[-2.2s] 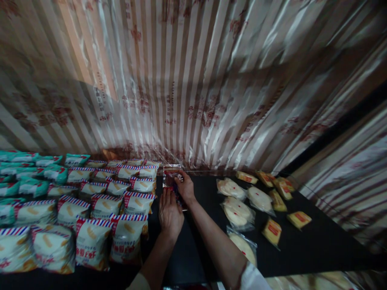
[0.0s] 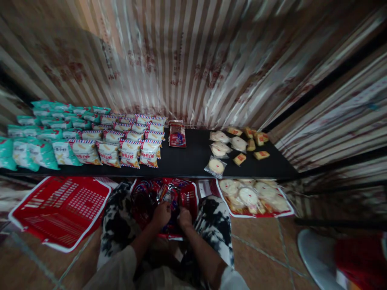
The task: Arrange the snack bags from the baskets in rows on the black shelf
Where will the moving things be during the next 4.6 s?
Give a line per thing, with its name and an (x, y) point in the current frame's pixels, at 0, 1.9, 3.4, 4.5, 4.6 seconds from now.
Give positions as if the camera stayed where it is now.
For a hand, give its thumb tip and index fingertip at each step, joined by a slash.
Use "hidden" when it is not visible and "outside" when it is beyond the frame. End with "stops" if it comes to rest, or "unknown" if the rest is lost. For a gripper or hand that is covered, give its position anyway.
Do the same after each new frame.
red and silver snack packet: (167, 197) (192, 173) (179, 152) stops
left hand: (167, 209)/(172, 208) (184, 183)/(183, 183) (174, 166)/(175, 160) (160, 202)/(166, 198) (160, 200)/(166, 195)
right hand: (181, 213)/(174, 211) (197, 180)/(195, 174) (184, 158)/(183, 153) unknown

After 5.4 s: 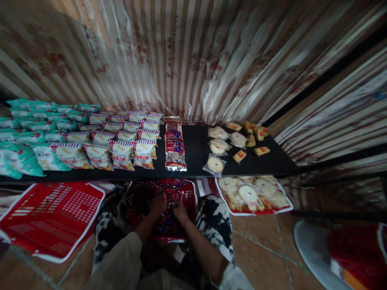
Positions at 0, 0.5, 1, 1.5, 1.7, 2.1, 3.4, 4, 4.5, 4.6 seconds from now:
red and silver snack packet: (175, 155) (175, 155) (175, 155) (175, 155) (175, 155) (175, 155) (177, 167) (176, 168) stops
red and silver snack packet: (169, 198) (169, 206) (178, 220) (183, 210) (184, 197) (191, 171) (177, 147) (175, 150) stops

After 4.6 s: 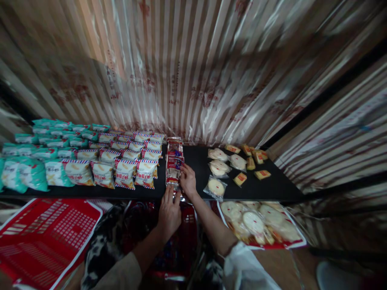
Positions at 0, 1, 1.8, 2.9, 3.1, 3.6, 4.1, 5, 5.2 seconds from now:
red and silver snack packet: (174, 169) (178, 180) stops
red and silver snack packet: hidden (157, 230) (161, 224) (195, 195) (190, 183) (179, 174) (178, 163) (175, 157) (175, 157)
left hand: (176, 206)/(180, 193) (151, 240)/(154, 236) (158, 238)/(156, 240) (186, 215)/(183, 203) (177, 202)/(178, 193) (173, 193)/(175, 183) (171, 176)/(172, 168) (173, 172)/(173, 166) (173, 173)/(175, 168)
right hand: (182, 172)/(179, 168) (161, 239)/(157, 237) (172, 247)/(175, 251) (200, 204)/(201, 200) (196, 190)/(197, 188) (185, 174)/(185, 173) (182, 162)/(182, 159) (179, 160)/(181, 156) (177, 162)/(178, 159)

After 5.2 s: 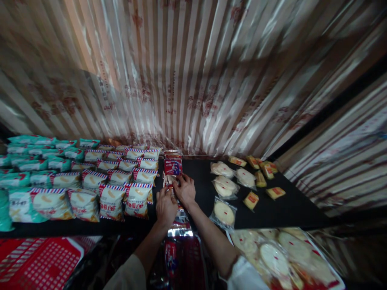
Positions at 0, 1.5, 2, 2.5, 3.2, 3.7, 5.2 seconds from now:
red and silver snack packet: (173, 174) (175, 190) stops
red and silver snack packet: hidden (169, 269) (175, 273) outside (194, 256) (190, 184) (174, 163)
left hand: (171, 198)/(172, 190) (168, 280)/(171, 280) outside outside/(171, 287) (185, 259)/(182, 258) (180, 203)/(175, 188) (173, 180)/(173, 173)
right hand: (175, 182)/(177, 178) outside/(169, 273) (177, 288)/(170, 277) (190, 287)/(187, 282) (206, 271)/(199, 249) (194, 199)/(195, 191) (177, 172)/(175, 166)

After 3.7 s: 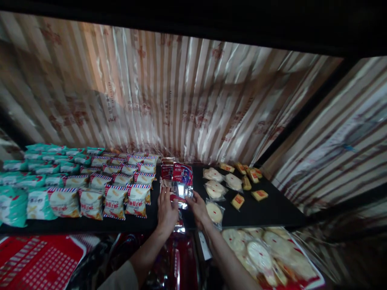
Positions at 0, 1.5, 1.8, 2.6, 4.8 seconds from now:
red and silver snack packet: (178, 227) (178, 227) (178, 227) (169, 223) (173, 226)
red and silver snack packet: (182, 184) (171, 171) (170, 170) (169, 166) (169, 166)
left hand: (174, 200)/(170, 189) (169, 183)/(170, 177) (169, 182)/(169, 177) (166, 238)/(174, 231) (182, 289)/(187, 285)
right hand: (185, 196)/(187, 191) (173, 176)/(171, 171) (172, 175)/(171, 170) (183, 228)/(181, 220) (181, 285)/(178, 276)

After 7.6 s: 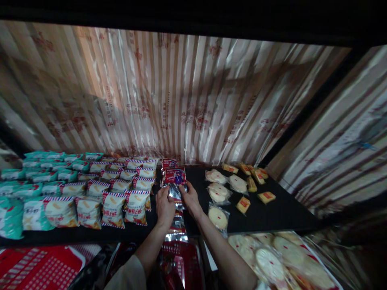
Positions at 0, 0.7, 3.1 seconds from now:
left hand: (168, 198)/(168, 187) (169, 194)/(166, 186) outside
right hand: (180, 185)/(181, 181) (177, 185)/(177, 182) outside

